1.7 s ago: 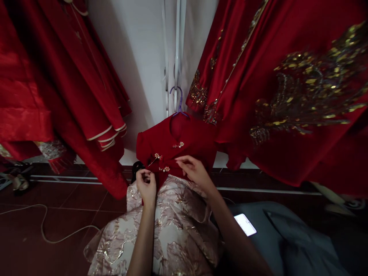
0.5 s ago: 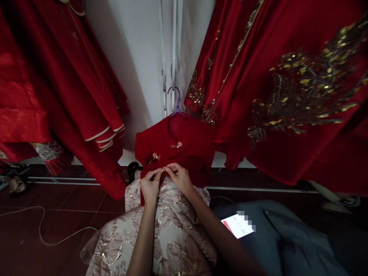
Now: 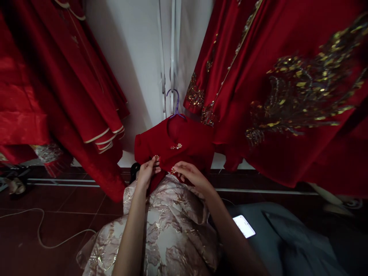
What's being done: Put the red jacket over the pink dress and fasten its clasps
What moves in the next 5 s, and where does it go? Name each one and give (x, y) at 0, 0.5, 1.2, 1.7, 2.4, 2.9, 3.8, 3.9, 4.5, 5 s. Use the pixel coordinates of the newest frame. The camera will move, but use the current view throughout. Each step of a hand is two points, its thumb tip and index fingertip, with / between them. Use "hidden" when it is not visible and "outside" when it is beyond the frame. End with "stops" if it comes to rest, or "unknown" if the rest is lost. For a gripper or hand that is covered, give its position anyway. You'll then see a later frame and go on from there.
red jacket with gold clasps: (175, 150) (175, 150) (177, 151) (181, 153) (182, 151) (182, 152) (183, 153) (183, 152) (181, 154) (161, 158)
left hand: (157, 159)/(159, 161) (157, 163)/(159, 160) (178, 151)/(176, 149) (180, 148)/(177, 146) (179, 145)/(177, 144) (178, 146)/(176, 144) (179, 146)/(178, 144) (179, 146)/(178, 144) (157, 140)/(159, 128) (137, 140)/(139, 137)
right hand: (174, 169)/(174, 171) (174, 181)/(174, 182) (172, 186)/(171, 187) (173, 185)/(172, 185) (175, 183)/(174, 182) (175, 182)/(174, 181) (174, 182)/(174, 181) (174, 183)/(173, 181) (171, 135)/(179, 132) (196, 134)/(203, 134)

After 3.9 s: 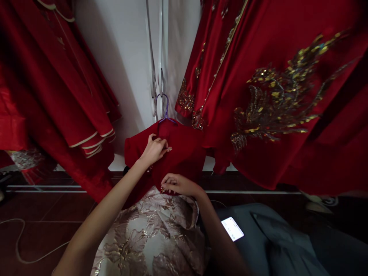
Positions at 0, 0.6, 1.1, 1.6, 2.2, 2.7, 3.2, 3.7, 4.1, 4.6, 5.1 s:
red jacket with gold clasps: (168, 157) (163, 160) (147, 163) (134, 176) (132, 182) stops
pink floral brocade dress: (152, 235) (152, 235) (152, 235) (157, 216) (160, 218) (159, 219) (159, 218) (160, 220) (161, 223) (157, 221) (157, 220)
left hand: (168, 149)/(168, 148) (146, 144)/(148, 131) (127, 143)/(128, 140) (128, 161)/(129, 153) (139, 138)/(139, 142) (134, 158)/(134, 162) (172, 162)/(173, 161) (173, 163)/(175, 163) (160, 152)/(164, 155) (128, 151)/(131, 154) (131, 148)/(131, 154)
right hand: (163, 187)/(162, 186) (160, 139)/(169, 136) (185, 138)/(192, 138) (197, 137)/(197, 141) (203, 134)/(202, 133) (210, 166)/(209, 163) (214, 140)/(213, 139) (218, 137)/(217, 135) (201, 132)/(199, 132) (199, 129)/(200, 131) (199, 129)/(201, 132)

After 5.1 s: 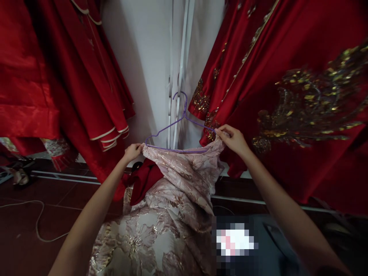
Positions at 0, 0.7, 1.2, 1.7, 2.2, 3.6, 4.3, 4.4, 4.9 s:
red jacket with gold clasps: (145, 178) (145, 178) (145, 178) (145, 178) (147, 176) (149, 161) (155, 159) (156, 160) (160, 153)
left hand: (145, 145)/(143, 151) (143, 146)/(143, 148) (143, 143)/(144, 143) (153, 136)/(155, 137) (146, 171)/(146, 167) (156, 129)/(158, 131) (164, 136)/(161, 140) stops
right hand: (216, 131)/(217, 134) (216, 131)/(217, 134) (216, 131)/(217, 134) (214, 132)/(215, 136) (209, 130)/(210, 132) (176, 145)/(169, 147) (181, 134)/(180, 128) unknown

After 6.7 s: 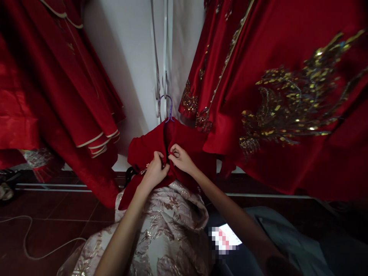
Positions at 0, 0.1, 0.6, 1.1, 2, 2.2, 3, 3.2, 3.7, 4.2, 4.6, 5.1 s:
red jacket with gold clasps: (168, 150) (168, 150) (169, 152) (170, 151) (171, 154) (171, 152) (168, 158) (168, 157) stops
left hand: (167, 164)/(164, 157) (168, 164)/(165, 156) (168, 161)/(165, 158) (169, 160)/(168, 157) (173, 161)/(175, 160) (175, 160)/(179, 156) (154, 172)/(150, 169) (154, 169)/(154, 168) (154, 169)/(152, 164) (153, 169)/(153, 164) stops
right hand: (170, 157)/(172, 154) (172, 158)/(173, 155) (173, 159)/(173, 155) (173, 157)/(172, 153) (174, 160)/(176, 152) (177, 157)/(179, 150) (190, 167)/(190, 166) (186, 162)/(185, 160) (156, 160)/(158, 157) (158, 166)/(158, 159) stops

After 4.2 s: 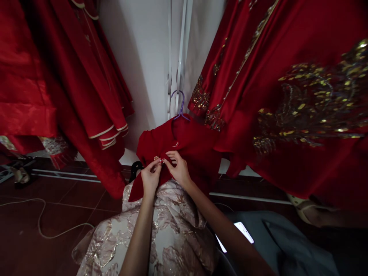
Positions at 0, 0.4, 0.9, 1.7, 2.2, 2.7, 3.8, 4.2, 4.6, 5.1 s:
red jacket with gold clasps: (179, 152) (179, 153) (179, 152) (177, 152) (180, 149) (178, 150) (174, 152) (175, 155) stops
left hand: (161, 164)/(161, 160) (160, 164)/(160, 162) (161, 165)/(162, 162) (152, 178)/(152, 176) (141, 141)/(148, 135) (152, 157)/(152, 155) (163, 182)/(164, 177) (166, 185)/(169, 183) stops
right hand: (166, 161)/(167, 155) (166, 162)/(166, 156) (165, 161)/(165, 155) (191, 180)/(190, 175) (178, 180)/(178, 175) (179, 177)/(182, 175) (171, 178)/(173, 176) (170, 178)/(170, 175) (172, 179)/(171, 177) (171, 181)/(170, 180)

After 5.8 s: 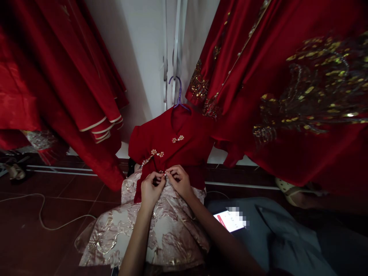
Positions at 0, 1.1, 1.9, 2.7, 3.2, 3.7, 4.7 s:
left hand: (165, 178)/(164, 177) (167, 178)/(165, 173) (168, 180)/(167, 178) (160, 155)/(161, 153) (166, 148)/(171, 148) (183, 141)/(180, 140) (182, 139)/(181, 137)
right hand: (169, 174)/(168, 172) (176, 174)/(174, 172) (174, 178)/(172, 175) (176, 176)/(173, 175) (177, 177)/(174, 175) (177, 176)/(174, 175) (185, 170)/(183, 169)

